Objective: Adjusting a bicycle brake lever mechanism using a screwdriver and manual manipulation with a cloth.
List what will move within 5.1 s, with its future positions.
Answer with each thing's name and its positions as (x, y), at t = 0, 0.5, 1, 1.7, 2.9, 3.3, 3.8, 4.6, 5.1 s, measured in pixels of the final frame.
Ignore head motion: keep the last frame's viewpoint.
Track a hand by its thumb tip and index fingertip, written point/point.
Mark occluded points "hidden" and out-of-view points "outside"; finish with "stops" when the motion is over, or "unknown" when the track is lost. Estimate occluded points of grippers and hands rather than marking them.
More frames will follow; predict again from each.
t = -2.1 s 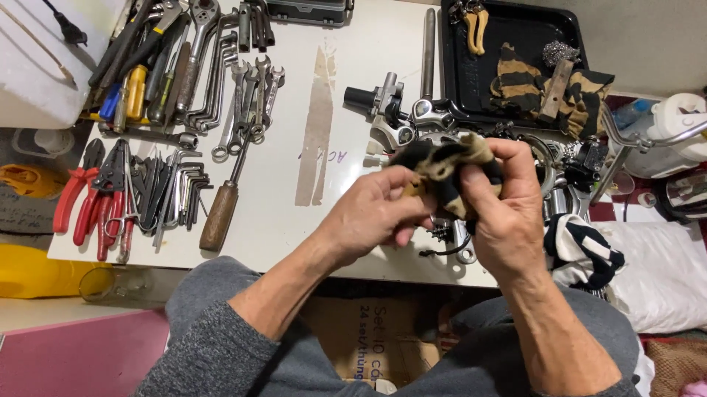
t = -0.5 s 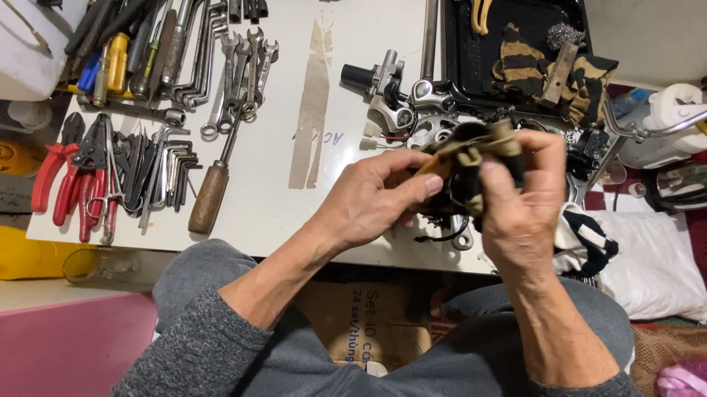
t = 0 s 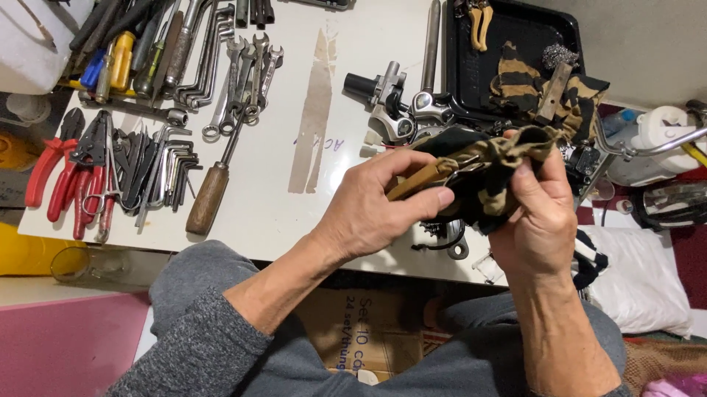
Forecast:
tan and silver brake lever: (433, 174) (435, 191) (422, 192) (424, 197) (421, 190) (431, 201) (425, 207) (422, 204) hidden
black and tan striped cloth: (492, 171) (473, 174) (456, 183) (465, 170) (464, 173) (460, 171) (447, 177) (452, 174) (444, 189)
left hand: (447, 198)/(437, 170) (448, 211)/(442, 170) (444, 223)/(437, 197) (447, 220)/(441, 187) (420, 200)/(424, 158) (453, 217)/(439, 168) (443, 224)/(444, 190) (440, 229)/(444, 181) (433, 233)/(433, 205)
right hand: (518, 156)/(511, 136) (483, 159)/(481, 152) (456, 169)/(459, 158) (483, 156)/(475, 148) (483, 162)/(467, 148) (474, 156)/(473, 145) (455, 170)/(463, 142) (454, 167)/(465, 151) (433, 194)/(456, 169)

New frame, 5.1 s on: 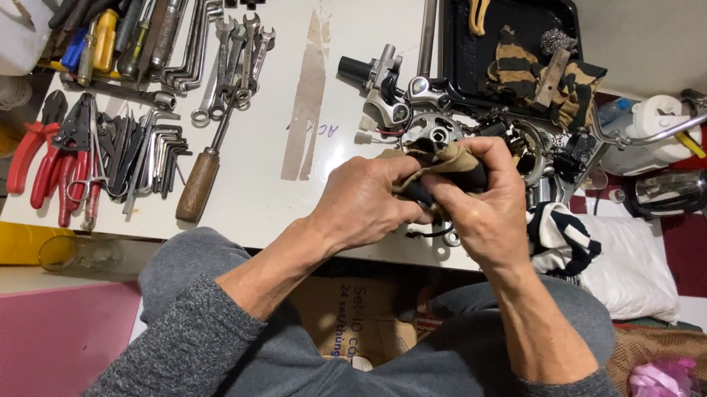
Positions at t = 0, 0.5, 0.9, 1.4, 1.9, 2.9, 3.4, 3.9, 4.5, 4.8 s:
tan and silver brake lever: hidden hidden hidden hidden (405, 185) hidden hidden (427, 165) (426, 177) (426, 181)
black and tan striped cloth: (442, 174) (444, 177) (442, 180) (442, 180) (438, 197) (437, 194) (437, 180) (473, 161) (464, 171) (457, 178)
left hand: (430, 218)/(430, 190) (427, 223)/(429, 198) (420, 222)/(428, 194) (413, 198)/(427, 162) (400, 198)/(427, 163) (407, 201)/(424, 169) (418, 187)/(424, 150) (430, 192)/(430, 142) (425, 195)/(425, 151) (429, 210)/(429, 169)
right hand: (430, 179)/(454, 154) (435, 186)/(456, 157) (426, 186)/(449, 158) (439, 176)/(444, 159) (429, 192)/(434, 168) (419, 184)/(430, 163) (431, 177)/(443, 157) (487, 150)/(482, 132) (451, 160)/(462, 144) (454, 161)/(460, 144)

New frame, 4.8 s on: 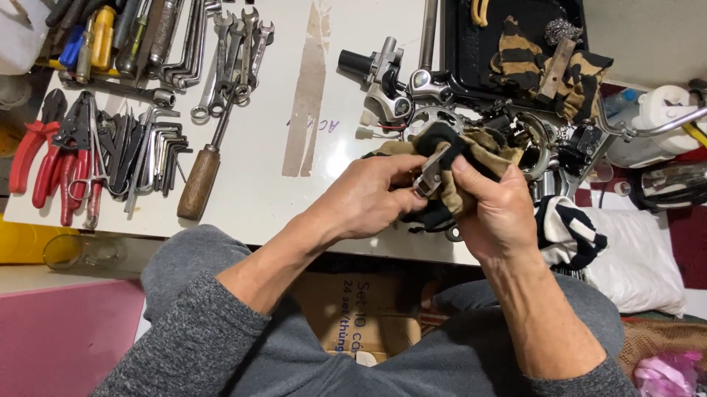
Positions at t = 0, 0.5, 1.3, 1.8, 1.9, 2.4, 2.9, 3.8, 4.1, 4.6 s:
tan and silver brake lever: (428, 174) (419, 167) (420, 166) (420, 155) (420, 153) (419, 143) (424, 155) (425, 151) (410, 171) (420, 153)
black and tan striped cloth: (458, 171) (473, 163) (473, 159) (432, 170) (425, 174) (441, 190) (454, 159) (470, 143) (443, 169) (448, 167)
left hand: (431, 204)/(430, 163) (438, 200)/(442, 156) (420, 189)/(436, 154) (394, 177)/(411, 147) (392, 175)/(416, 143) (427, 165)/(425, 142) (431, 183)/(430, 186) (412, 170)/(429, 154) (410, 178)/(418, 152) (405, 172)/(419, 141)
right hand: (456, 154)/(462, 136) (500, 135)/(498, 117) (512, 138)/(500, 114) (429, 175)/(434, 139) (419, 175)/(422, 145) (442, 162)/(444, 143) (446, 170)/(458, 120) (492, 135)/(468, 112) (450, 170)/(467, 141) (451, 172)/(466, 137)

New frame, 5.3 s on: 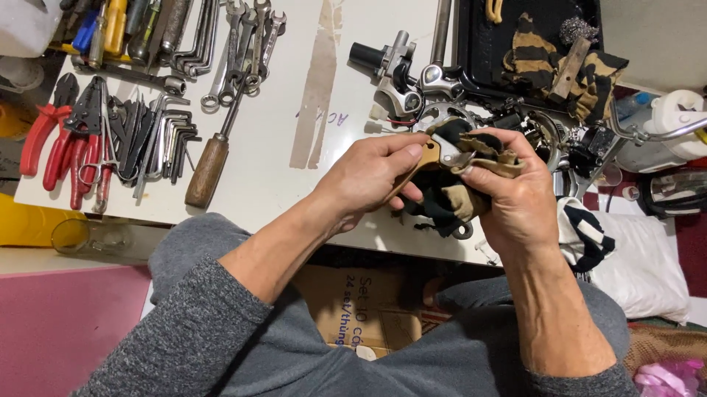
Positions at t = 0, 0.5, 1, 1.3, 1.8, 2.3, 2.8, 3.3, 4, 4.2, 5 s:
tan and silver brake lever: (429, 156) (424, 160) (421, 132) (430, 126) (414, 113) (418, 116) (419, 151) (411, 146) (398, 139) (398, 139) (415, 132)
black and tan striped cloth: (462, 176) (469, 170) (417, 205) (424, 196) (417, 193) (410, 195) (409, 209) (405, 206) (409, 206) (404, 203) (420, 203)
left hand: (418, 150)/(428, 138) (433, 155)/(429, 146) (421, 128)/(420, 113) (428, 133)/(431, 116) (419, 110)/(413, 97) (419, 122)/(417, 105) (422, 103)/(436, 112) (423, 120)/(414, 148) (394, 75)/(391, 129) (392, 73)/(388, 134) (397, 78)/(400, 116)
right hand: (453, 174)/(477, 135) (474, 153)/(492, 128) (435, 188)/(438, 164) (432, 152)/(434, 128) (427, 174)/(446, 153) (413, 162)/(416, 149) (439, 177)/(441, 166) (420, 173)/(433, 161) (432, 186)/(433, 175) (422, 185)/(420, 170) (441, 184)/(446, 169)

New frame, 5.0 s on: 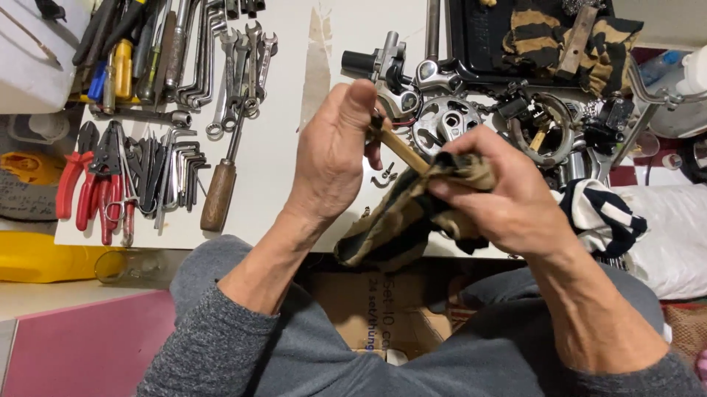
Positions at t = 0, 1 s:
black and tan striped cloth: (418, 210) (434, 203)
left hand: (363, 96)/(383, 127) (342, 86)/(379, 112)
right hand: (437, 189)/(439, 173) (456, 166)/(470, 160)

